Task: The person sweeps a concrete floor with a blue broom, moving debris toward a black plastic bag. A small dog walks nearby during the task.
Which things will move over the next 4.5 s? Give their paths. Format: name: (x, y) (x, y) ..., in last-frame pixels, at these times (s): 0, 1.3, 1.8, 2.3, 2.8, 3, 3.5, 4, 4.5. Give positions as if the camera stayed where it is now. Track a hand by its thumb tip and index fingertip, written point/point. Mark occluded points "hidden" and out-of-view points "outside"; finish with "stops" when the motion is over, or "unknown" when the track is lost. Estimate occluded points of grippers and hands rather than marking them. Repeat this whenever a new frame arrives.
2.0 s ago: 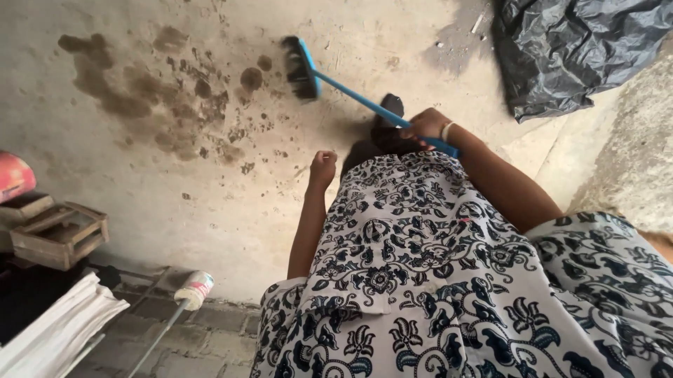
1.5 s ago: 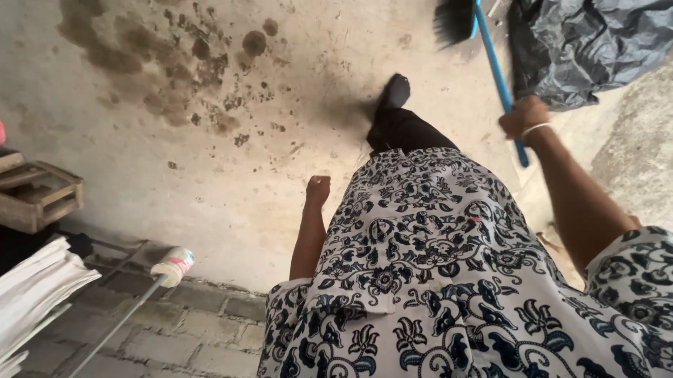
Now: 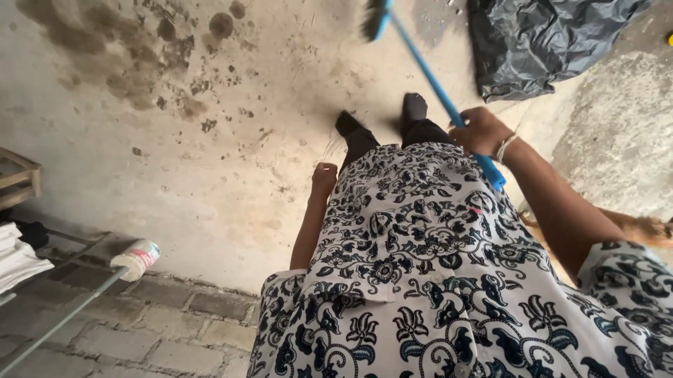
blue broom with black bristles: (429, 78) (479, 82) (429, 106) (522, 62) (514, 121) (455, 162) (442, 150) (506, 89) (503, 153)
left hand: (336, 165)/(332, 166) (411, 136)/(407, 128) (419, 145)/(415, 139) (418, 162)/(414, 157) (417, 179)/(410, 174) (421, 176)/(413, 158) (425, 198)/(417, 181) (428, 206)/(421, 193) (478, 195)/(468, 183)
right hand: (451, 133)/(453, 129) (505, 132)/(501, 129) (473, 140)/(472, 135) (540, 110)/(550, 107) (516, 142)/(532, 146) (464, 184)/(466, 185) (476, 157)/(481, 161) (548, 135)/(549, 130) (530, 181)/(536, 181)

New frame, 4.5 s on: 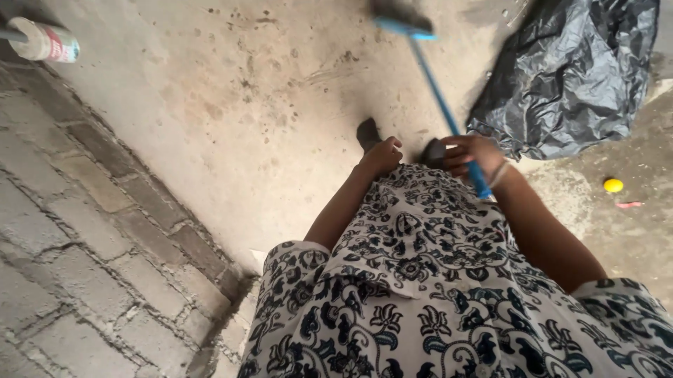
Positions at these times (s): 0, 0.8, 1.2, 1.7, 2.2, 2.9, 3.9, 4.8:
blue broom with black bristles: (441, 101) (534, 110) (521, 125) (401, 187) (473, 147) (388, 203) (492, 163) (392, 266)
left hand: (399, 155)/(398, 146) (415, 178)/(411, 171) (448, 174)/(433, 149) (409, 200)/(405, 179) (393, 215)/(392, 198) (374, 223)/(377, 202) (412, 244)/(417, 233) (402, 256)/(376, 245)
right hand: (445, 142)/(449, 144) (541, 154)/(541, 152) (511, 154)/(528, 165) (430, 209)/(441, 208) (497, 180)/(504, 180) (400, 231)/(405, 233) (498, 212)/(505, 210) (421, 274)/(433, 272)

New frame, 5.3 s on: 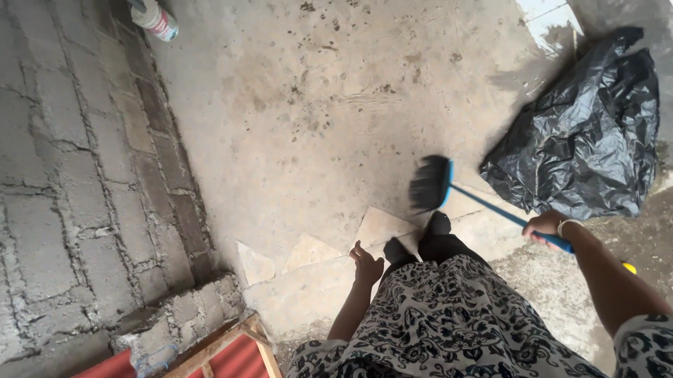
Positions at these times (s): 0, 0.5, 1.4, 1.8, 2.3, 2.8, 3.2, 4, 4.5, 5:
blue broom with black bristles: (496, 209) (464, 210) (520, 207) (544, 197) (517, 166) (626, 165) (619, 76) outside outside (623, 136)
black plastic bag: (580, 136) (580, 136) (580, 136) (580, 136) (580, 136) (633, 144) (663, 121) (666, 178) outside outside
left hand: (379, 260)/(361, 243) (380, 273)/(360, 253) (431, 252)/(423, 245) (446, 236)/(438, 229) (464, 208)/(460, 203) (464, 172)/(462, 169) (481, 138)/(484, 135) (452, 153)/(449, 154) (499, 146)/(494, 147) (505, 164)/(499, 162)
right hand: (523, 236)/(529, 239) (457, 257)/(462, 258) (542, 247)/(547, 254) (551, 247)/(557, 249) (544, 205)/(550, 212) (615, 204)/(613, 214) (603, 115)/(610, 120) (662, 173)/(670, 180) outside (615, 191)/(603, 189)

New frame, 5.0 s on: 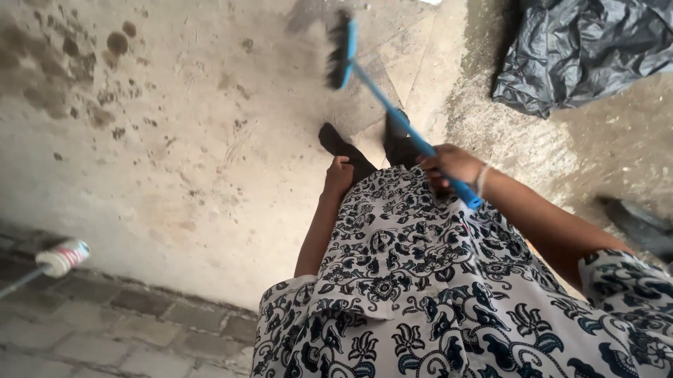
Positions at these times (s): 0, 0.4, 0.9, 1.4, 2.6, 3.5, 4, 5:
blue broom with black bristles: (389, 109) (368, 112) (410, 93) (355, 171) (386, 161) (455, 123) (498, 54) (360, 110)
left hand: (352, 170)/(349, 161) (366, 167)/(363, 159) (359, 191)/(355, 185) (357, 193)/(353, 185) (375, 185)/(375, 175) (422, 172)/(417, 160) (413, 162)/(411, 149) (369, 147)/(367, 139)
right hand: (421, 165)/(415, 167) (412, 136)/(417, 134) (442, 148)/(446, 150) (405, 183)/(405, 174) (439, 174)/(441, 172) (529, 146)/(518, 145) (553, 75)/(558, 74) (416, 119)/(413, 117)

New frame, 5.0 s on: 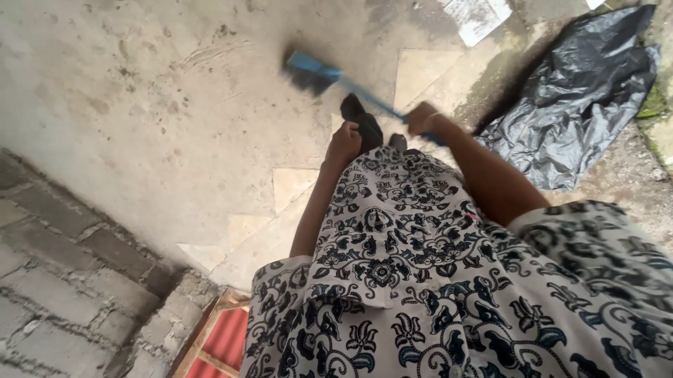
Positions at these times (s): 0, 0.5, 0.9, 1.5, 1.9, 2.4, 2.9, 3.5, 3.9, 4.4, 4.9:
blue broom with black bristles: (368, 97) (457, 42) outside outside outside outside outside outside outside outside outside
left hand: (358, 137)/(358, 128) (339, 130)/(341, 123) (341, 59)/(344, 34) outside outside outside outside outside outside outside outside
right hand: (411, 136)/(409, 133) (459, 104)/(460, 101) (366, 53)/(372, 54) (444, 33)/(446, 45) outside/(382, 10) outside outside outside outside outside outside

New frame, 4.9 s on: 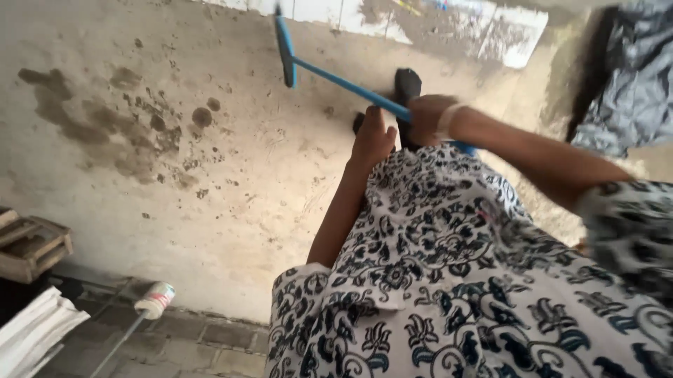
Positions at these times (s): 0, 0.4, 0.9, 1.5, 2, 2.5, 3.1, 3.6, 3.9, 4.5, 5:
blue broom with black bristles: (363, 92) (351, 32) (410, 20) (456, 67) (379, 54) (377, 59) (374, 79) (401, 97) (381, 74) (483, 89) (404, 102)
left hand: (390, 127)/(384, 101) (392, 117)/(389, 101) (404, 121)/(406, 108) (386, 125)/(385, 112) (383, 127)/(381, 115) (376, 130)/(374, 117) (400, 113)/(403, 91) (408, 125)/(412, 92) (389, 123)/(387, 98) (386, 135)/(381, 112) (407, 142)/(399, 112)
right hand: (419, 136)/(425, 132) (373, 44)/(377, 46) (441, 52)/(452, 50) (470, 110)/(473, 118) (405, 79)/(408, 85) (414, 71)/(419, 74) (408, 119)/(413, 120) (419, 152)/(431, 152) (403, 105)/(411, 109) (485, 130)/(495, 130) (427, 141)/(432, 134)

